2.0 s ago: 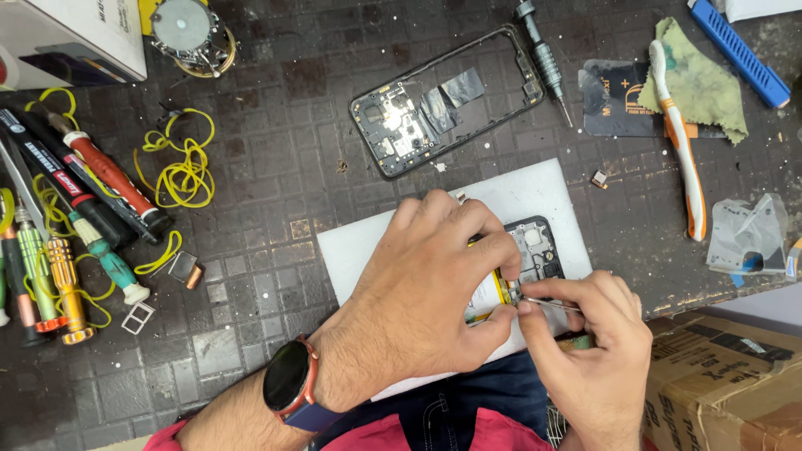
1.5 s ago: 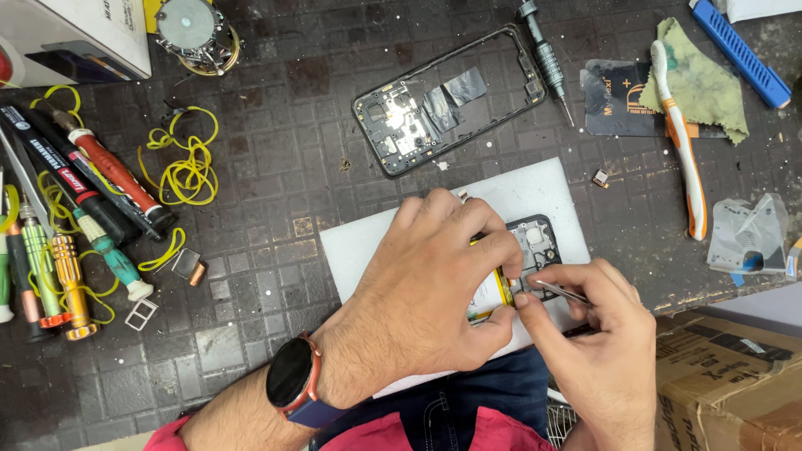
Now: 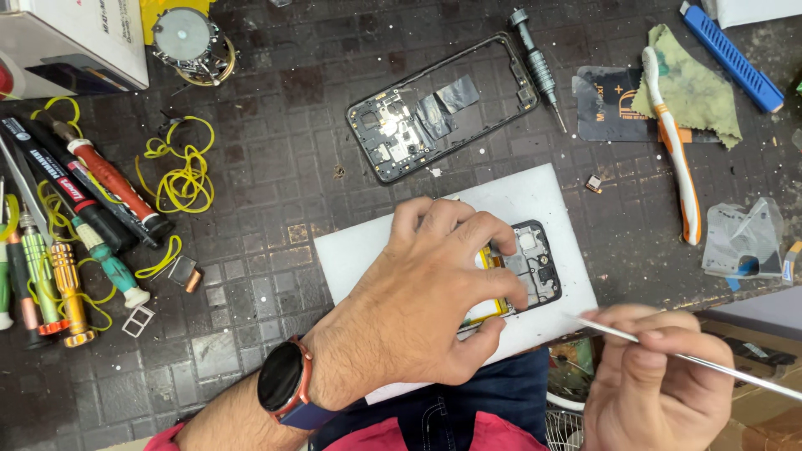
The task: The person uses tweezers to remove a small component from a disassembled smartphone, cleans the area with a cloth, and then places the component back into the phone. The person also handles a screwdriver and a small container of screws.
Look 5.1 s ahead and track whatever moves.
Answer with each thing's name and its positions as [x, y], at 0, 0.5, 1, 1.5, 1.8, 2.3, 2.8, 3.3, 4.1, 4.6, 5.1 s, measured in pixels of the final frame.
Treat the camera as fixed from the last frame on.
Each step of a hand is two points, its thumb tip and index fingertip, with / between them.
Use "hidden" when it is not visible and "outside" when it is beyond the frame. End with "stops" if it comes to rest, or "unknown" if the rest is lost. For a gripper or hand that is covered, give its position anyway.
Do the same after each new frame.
metal tweezers: [695, 360] [630, 327] [629, 327] [629, 323] [626, 326] [623, 329] [621, 332] [613, 333] [606, 342] [598, 338] [557, 361]
left hand: [488, 328]/[512, 311] [491, 329]/[512, 307] [489, 328]/[513, 307] [489, 328]/[512, 305] [490, 327]/[513, 304] [471, 331]/[510, 304] [470, 331]/[511, 304] [468, 331]/[509, 304] [459, 337]/[509, 305] [460, 310]/[508, 305] [458, 311]/[507, 292]
right hand: [644, 339]/[641, 343] [576, 315]/[584, 308] [576, 313]/[584, 304] [576, 310]/[584, 307] [569, 314]/[580, 307] [562, 315]/[574, 308] [560, 320]/[574, 309] [553, 317]/[564, 311] [558, 332]/[566, 318] [547, 332]/[557, 317] [487, 357]/[502, 338]

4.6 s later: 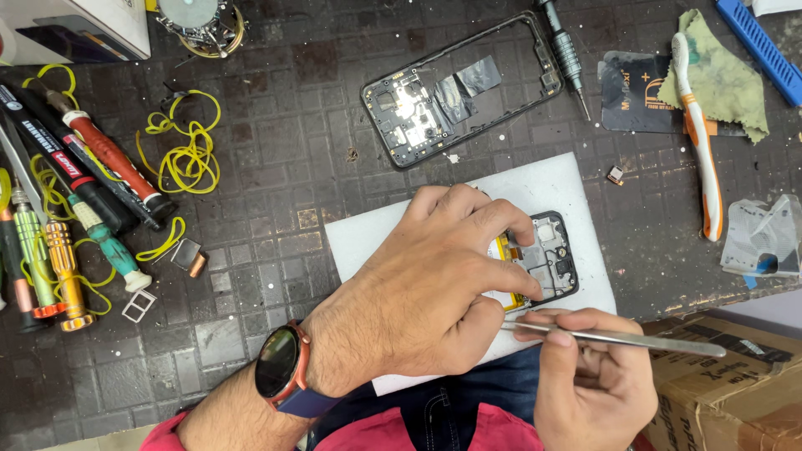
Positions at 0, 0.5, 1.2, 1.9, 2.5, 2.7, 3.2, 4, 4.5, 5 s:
metal tweezers: [612, 337] [567, 358] [568, 360] [576, 363] [587, 358] [584, 354] [591, 349] [593, 352] [598, 354] [604, 351]
left hand: [475, 305]/[524, 301] [473, 306]/[524, 288] [468, 306]/[516, 287] stops
right hand: [558, 328]/[569, 314] [494, 352]/[511, 333] [499, 348]/[520, 329] [514, 346]/[533, 330] [528, 341]/[548, 327] [526, 338]/[546, 325] [529, 333]/[547, 318] [529, 333]/[547, 321] [532, 334]/[553, 322] [541, 331]/[565, 320]

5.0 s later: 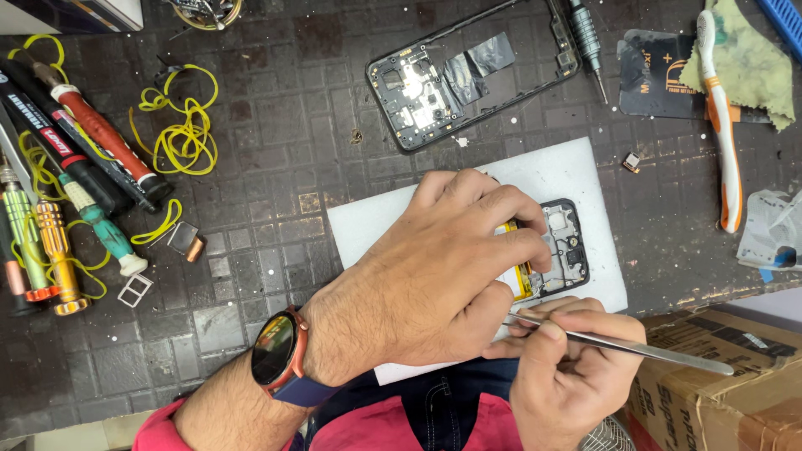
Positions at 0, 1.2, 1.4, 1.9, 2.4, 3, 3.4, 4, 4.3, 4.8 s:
metal tweezers: [614, 343] [613, 343] [613, 334] [618, 337] [620, 341] [626, 333] [626, 340] [626, 349] [634, 346] [637, 346]
right hand: [548, 321]/[574, 311] [540, 319]/[563, 309] [554, 316]/[575, 307] [558, 315]/[581, 305] [556, 317]/[584, 307] [566, 312]/[591, 303] [558, 315]/[580, 304] [562, 319]/[588, 309] [577, 317]/[599, 310] [568, 315]/[592, 308]

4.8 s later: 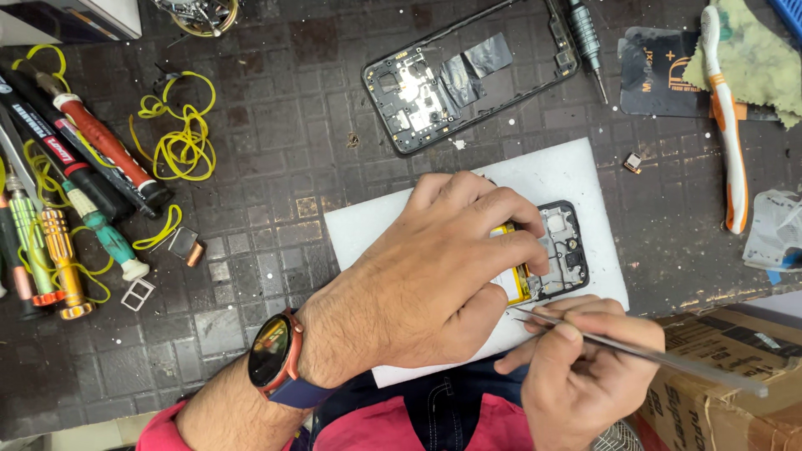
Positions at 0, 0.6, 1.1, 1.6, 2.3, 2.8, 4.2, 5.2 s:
metal tweezers: [637, 352] [638, 349] [652, 338] [649, 341] [662, 332] [660, 349] hidden [691, 46]
left hand: [471, 294]/[526, 277] [470, 294]/[525, 279] [469, 297]/[527, 281] [470, 295]/[524, 277] [469, 296]/[530, 279] [470, 299]/[530, 280] [453, 257]/[481, 267] [478, 222]/[477, 171]
right hand: [567, 320]/[590, 313] [564, 315]/[588, 308] [579, 312]/[603, 307] [578, 311]/[603, 307] [598, 308]/[618, 301] [589, 314]/[610, 307] outside [690, 67]/[646, 98]

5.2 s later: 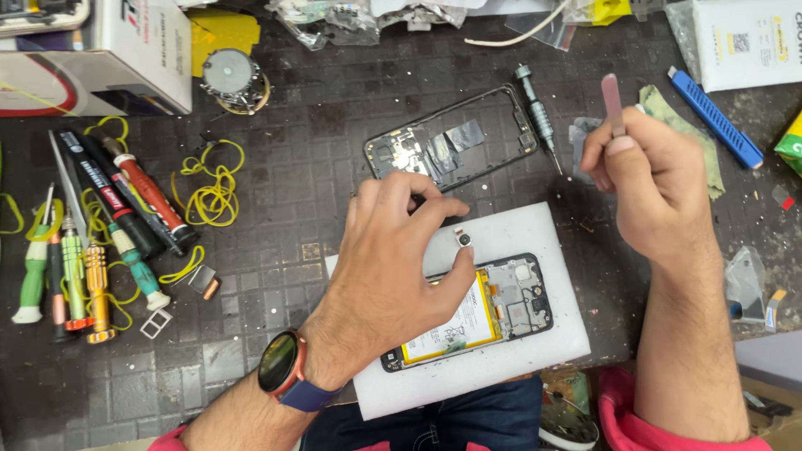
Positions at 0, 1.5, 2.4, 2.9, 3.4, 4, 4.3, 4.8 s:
metal tweezers: [618, 125] [604, 124] [597, 115] [602, 113] [604, 112] [609, 111] [612, 111] [687, 104]
small phone camera module: [462, 238] [496, 259] hidden hidden [532, 263] stops
left hand: [461, 257]/[459, 216] [486, 260]/[493, 253] [528, 274]/[537, 272] [527, 274]/[541, 274] [518, 277]/[533, 266] [520, 279]/[528, 271] [532, 297]/[533, 268] [536, 298]/[532, 264]
right hand: [619, 141]/[591, 163] [605, 128]/[589, 154] [603, 118]/[588, 143] [606, 117]/[590, 143] [611, 118]/[596, 144] [612, 112]/[592, 140] [617, 113]/[597, 139] [790, 75]/[757, 70]

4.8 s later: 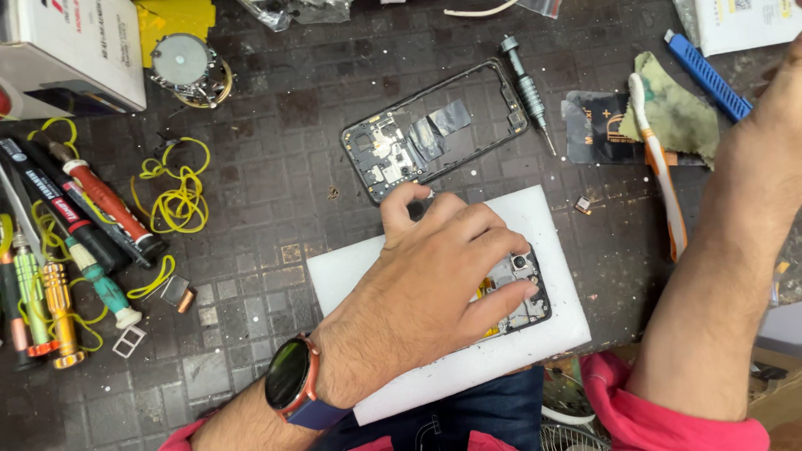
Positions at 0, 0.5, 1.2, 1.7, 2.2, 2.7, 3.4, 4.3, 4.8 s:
metal tweezers: [677, 76] [743, 66] [746, 72] [711, 98] [656, 137] [671, 115] [598, 189] [613, 360] [572, 302]
green cleaning cloth: [674, 113] [674, 113] [674, 113] [646, 70] [500, 201] [500, 224] [504, 219] [586, 321] [556, 285]
left hand: [525, 296]/[520, 258] [522, 281]/[515, 261] [525, 257]/[513, 252] [525, 249]/[520, 192] [558, 268]/[505, 190] [518, 236]/[501, 210] [520, 229]/[506, 211] [545, 281]/[566, 262] [491, 263]/[505, 240]
right hand: [785, 41]/[750, 37] [773, 61]/[749, 51] [781, 61]/[751, 53] [773, 81]/[748, 95] [677, 131]/[655, 144] [716, 130]/[670, 121] [529, 228]/[545, 203] [515, 307]/[580, 278] [547, 273]/[547, 252]

